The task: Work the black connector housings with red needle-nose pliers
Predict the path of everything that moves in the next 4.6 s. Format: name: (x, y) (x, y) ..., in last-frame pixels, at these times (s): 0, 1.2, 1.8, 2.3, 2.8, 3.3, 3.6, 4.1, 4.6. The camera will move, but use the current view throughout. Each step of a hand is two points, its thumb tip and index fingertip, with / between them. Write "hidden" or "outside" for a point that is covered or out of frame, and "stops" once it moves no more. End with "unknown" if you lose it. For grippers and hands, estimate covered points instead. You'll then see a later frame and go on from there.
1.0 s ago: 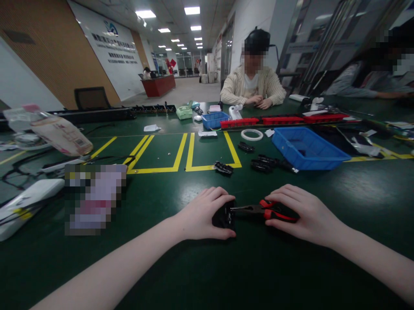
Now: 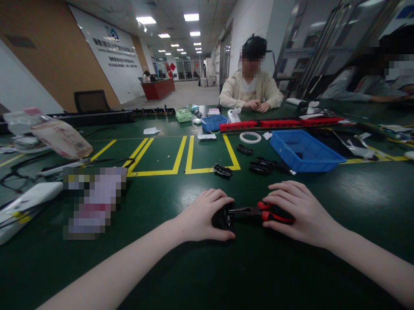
black connector housing: (224, 218) (224, 218) (223, 217) (223, 217) (223, 216) (223, 217) (222, 217) (224, 209) (224, 210)
left hand: (233, 240)/(235, 202) (234, 240)/(237, 201) (233, 239)/(235, 201) (233, 240)/(236, 201) (232, 238)/(236, 201) (232, 238)/(236, 202) (231, 238)/(235, 203) (221, 220)/(237, 193) (227, 218)/(236, 201)
right hand: (267, 220)/(263, 203) (269, 220)/(264, 202) (270, 216)/(263, 202) (279, 209)/(262, 195) (278, 209)/(263, 199) (267, 222)/(261, 205) stops

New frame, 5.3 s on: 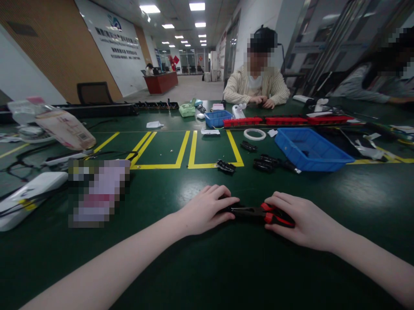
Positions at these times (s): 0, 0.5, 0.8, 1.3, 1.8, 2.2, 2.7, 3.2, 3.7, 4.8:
black connector housing: (230, 210) (231, 212) (231, 212) (231, 213) (230, 213) (230, 214) (232, 216) (233, 218) (229, 219) (230, 219)
left hand: (232, 217)/(241, 202) (233, 222)/(239, 205) (234, 223)/(239, 206) (235, 224)/(238, 208) (234, 224)/(238, 208) (234, 225)/(237, 208) (235, 227)/(238, 208) (236, 232)/(236, 211) (235, 240)/(236, 214) (235, 234)/(235, 215)
right hand: (268, 223)/(263, 208) (269, 224)/(264, 205) (270, 223)/(264, 205) (271, 222)/(265, 203) (270, 222)/(266, 205) (270, 225)/(264, 207) (272, 227)/(264, 209) (274, 229)/(265, 210) (271, 231)/(262, 212) (272, 226)/(262, 205)

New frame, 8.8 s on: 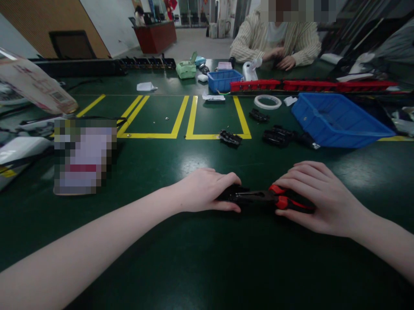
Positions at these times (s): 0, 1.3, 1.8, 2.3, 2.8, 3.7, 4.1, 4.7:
red-handled needle-nose pliers: (280, 197) (284, 178) stops
black connector housing: (233, 195) (234, 194) (240, 198) (241, 200) (240, 208) (241, 204) stops
left hand: (238, 212)/(236, 188) (239, 205)/(242, 182) (252, 213)/(251, 188) (257, 218)/(253, 189) (253, 228)/(255, 197) (255, 232)/(254, 196) (254, 231)/(254, 196) (251, 229)/(254, 196)
right hand: (277, 208)/(273, 188) (274, 198)/(260, 190) (257, 207)/(249, 204) (263, 209)/(255, 209) (265, 209)/(258, 210) (260, 208)/(257, 209) (260, 211)/(255, 211) (253, 213)/(251, 212)

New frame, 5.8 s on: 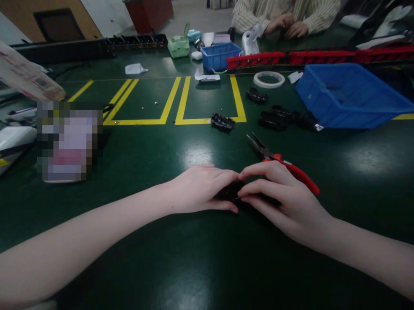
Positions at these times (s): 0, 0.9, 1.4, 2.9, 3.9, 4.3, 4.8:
red-handled needle-nose pliers: (278, 162) (278, 162) (278, 162) (274, 162) (271, 153) (277, 155) (281, 159)
black connector housing: (230, 193) (230, 197) (229, 198) (230, 184) (230, 176) (222, 171) (218, 167)
left hand: (238, 213)/(237, 188) (239, 223)/(235, 192) (239, 227)/(234, 194) (232, 192)/(238, 171) (225, 184)/(226, 179) (219, 181)/(216, 172) (219, 175)/(219, 159)
right hand: (249, 195)/(241, 199) (246, 195)/(242, 199) (246, 201)/(241, 203) (260, 182)/(266, 150) (271, 167)/(279, 144) (287, 166)/(286, 140) (284, 170)/(287, 145)

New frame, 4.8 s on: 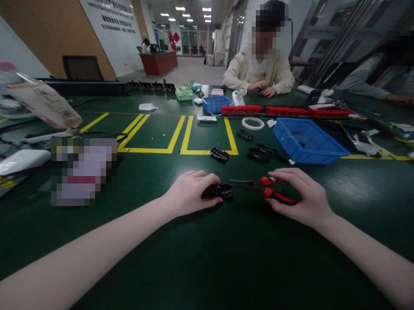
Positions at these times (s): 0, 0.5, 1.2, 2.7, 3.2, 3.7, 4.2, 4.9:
red-handled needle-nose pliers: (267, 187) (263, 191) (257, 193) (255, 201) stops
black connector housing: (218, 192) (218, 192) (219, 194) (218, 195) (220, 199) stops
left hand: (219, 199)/(218, 185) (221, 200)/(221, 185) (220, 200)/(225, 184) (224, 210)/(221, 191) (224, 212)/(225, 195) (225, 215)/(223, 197) (224, 211)/(234, 195) (223, 214)/(229, 192)
right hand: (270, 195)/(270, 176) (262, 200)/(262, 181) (258, 201)/(257, 183) (257, 211)/(251, 190) (258, 212)/(252, 194) stops

